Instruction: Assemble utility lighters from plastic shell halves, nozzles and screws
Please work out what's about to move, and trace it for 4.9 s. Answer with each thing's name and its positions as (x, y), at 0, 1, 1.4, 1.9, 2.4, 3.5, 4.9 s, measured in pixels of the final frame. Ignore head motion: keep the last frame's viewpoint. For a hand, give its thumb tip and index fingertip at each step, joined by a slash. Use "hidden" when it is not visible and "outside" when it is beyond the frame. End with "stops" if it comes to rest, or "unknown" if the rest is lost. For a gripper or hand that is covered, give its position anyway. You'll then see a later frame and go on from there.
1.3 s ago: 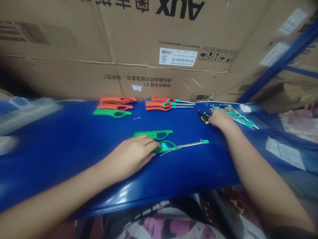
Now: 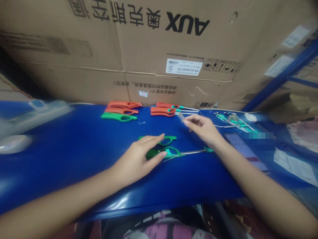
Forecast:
small translucent lighter fuel tank: (181, 118) (153, 140) (154, 143) (155, 150) (155, 150) (156, 154) (158, 154)
left hand: (166, 154)/(168, 136) (163, 140)/(163, 141) (164, 144)/(166, 141) (164, 152)/(164, 150) (164, 153)/(165, 150) (166, 156)/(168, 153) (165, 155)/(167, 154)
right hand: (183, 122)/(182, 121) (172, 155)/(173, 156) (168, 153)/(171, 152) (167, 150)/(168, 154) (168, 152)/(169, 155) (167, 153)/(169, 157) (166, 152)/(170, 152)

